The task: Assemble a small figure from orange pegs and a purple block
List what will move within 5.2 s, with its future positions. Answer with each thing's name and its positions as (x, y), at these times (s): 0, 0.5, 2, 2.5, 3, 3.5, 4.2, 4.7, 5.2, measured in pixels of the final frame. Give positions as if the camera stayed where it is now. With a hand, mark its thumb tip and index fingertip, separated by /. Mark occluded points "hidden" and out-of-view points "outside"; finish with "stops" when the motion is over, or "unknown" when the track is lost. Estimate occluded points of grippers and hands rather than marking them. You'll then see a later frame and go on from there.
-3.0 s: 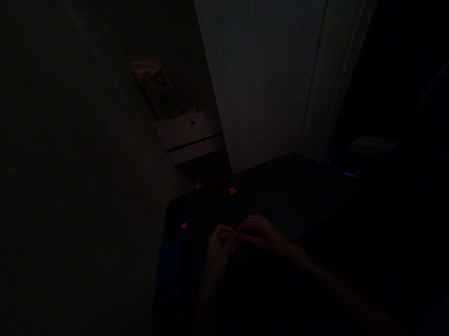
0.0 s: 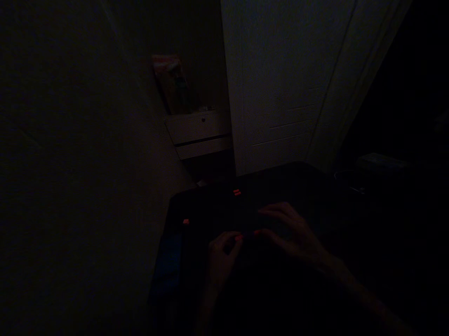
left hand: (241, 238)/(242, 236) (242, 237)/(241, 235) (243, 246)/(234, 236) (242, 241)/(235, 234) (243, 244)/(232, 234) (242, 241)/(229, 230) (244, 240)/(240, 234) (242, 238)/(239, 235) (241, 238)/(238, 237)
right hand: (265, 233)/(259, 218) (245, 240)/(242, 236) (245, 249)/(237, 235) (246, 245)/(241, 235) (246, 248)/(239, 237) (246, 245)/(243, 235) (244, 236)/(243, 230) stops

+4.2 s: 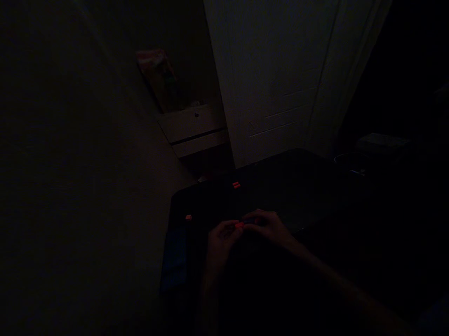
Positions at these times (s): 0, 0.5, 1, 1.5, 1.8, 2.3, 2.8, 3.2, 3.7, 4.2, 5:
purple block with orange pegs attached: (246, 223) (245, 223) (243, 223) (242, 223) (240, 225) (234, 223) (227, 224) (228, 223) (228, 224) (230, 225) (232, 226)
orange peg: (236, 187) (236, 187) (236, 187) (236, 187) (236, 187) (235, 184) (247, 212) (240, 224) (241, 225) (246, 226) (249, 225)
left hand: (242, 228)/(239, 223) (241, 226)/(239, 224) (240, 226)/(237, 226) (244, 230)/(237, 221) (241, 229)/(236, 223) (236, 225)/(229, 217) (228, 223)/(225, 217) (228, 223)/(224, 218) (235, 224)/(227, 219) (238, 225)/(229, 220) (240, 226)/(231, 220)
right hand: (243, 225)/(242, 219) (246, 226)/(241, 216) (244, 226)/(241, 217) (243, 227)/(240, 218) (243, 196)/(239, 193) (238, 186)/(237, 186) (245, 212)/(244, 210) (238, 225)/(237, 224) (239, 225)/(239, 225) (243, 229)/(243, 228) (246, 227)/(246, 228)

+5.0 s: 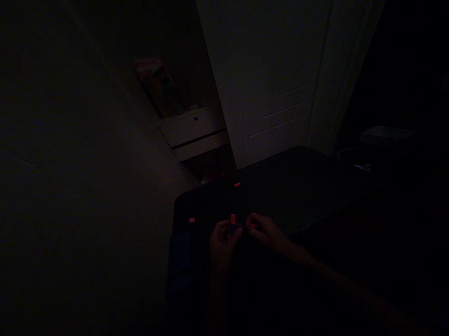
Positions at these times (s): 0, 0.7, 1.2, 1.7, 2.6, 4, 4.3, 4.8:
left hand: (241, 228)/(233, 222) (239, 227)/(232, 222) (238, 227)/(230, 221) (239, 227)/(231, 222) (240, 222)/(235, 220) (244, 227)/(246, 227) (249, 231)/(247, 229) (251, 232)/(250, 232)
right hand: (248, 229)/(248, 230) (243, 228)/(244, 223) (243, 227)/(242, 225) (244, 224)/(242, 221) (249, 220)/(246, 217) (247, 229)/(244, 225) (253, 231)/(246, 230) (255, 237)/(247, 235)

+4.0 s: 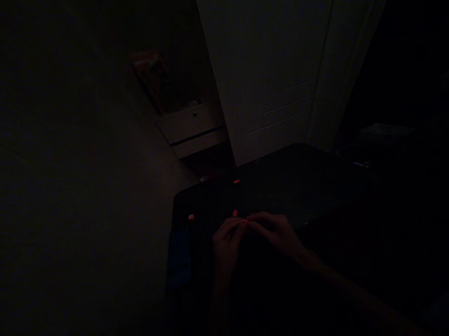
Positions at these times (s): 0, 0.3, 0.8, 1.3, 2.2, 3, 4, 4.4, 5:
orange peg: (245, 221) (247, 224) (248, 227) (249, 228) (251, 229) (245, 229) (249, 222) stops
left hand: (246, 224)/(247, 224) (250, 227)/(248, 225) (252, 229)/(252, 229) (251, 230)/(251, 228) (253, 230)/(251, 232) (248, 233)/(241, 227) (250, 227)/(251, 221) (248, 227)/(249, 222) (245, 226)/(250, 220)
right hand: (248, 225)/(245, 222) (255, 227)/(248, 226) (257, 234)/(248, 232) (257, 231)/(249, 231) (254, 231)/(251, 231) (271, 201)/(267, 201) (254, 221)/(252, 221) (255, 221)/(253, 222) (252, 224)/(247, 225)

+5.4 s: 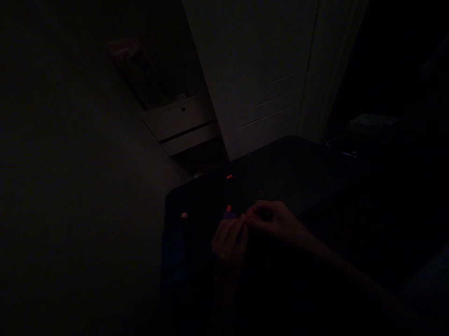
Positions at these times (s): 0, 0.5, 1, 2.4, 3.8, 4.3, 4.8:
left hand: (243, 225)/(250, 217) (244, 222)/(248, 219) (242, 224)/(245, 219) (232, 214)/(229, 215) (234, 214)/(229, 217) (234, 213)/(222, 210) (236, 214)/(225, 208)
right hand: (244, 220)/(246, 220) (248, 216)/(249, 218) (252, 225)/(247, 224) (243, 218)/(240, 214) stops

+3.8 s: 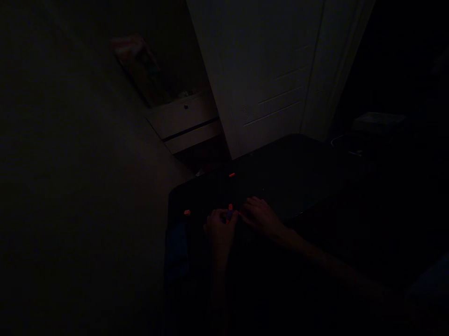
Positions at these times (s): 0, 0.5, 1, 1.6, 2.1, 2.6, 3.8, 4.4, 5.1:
left hand: (234, 212)/(230, 215) (234, 211)/(223, 208) (236, 212)/(225, 206) (237, 211)/(228, 205) (236, 211)/(224, 204) (237, 213)/(225, 204) (239, 215)/(225, 204) (235, 212)/(223, 203) (234, 211)/(221, 202)

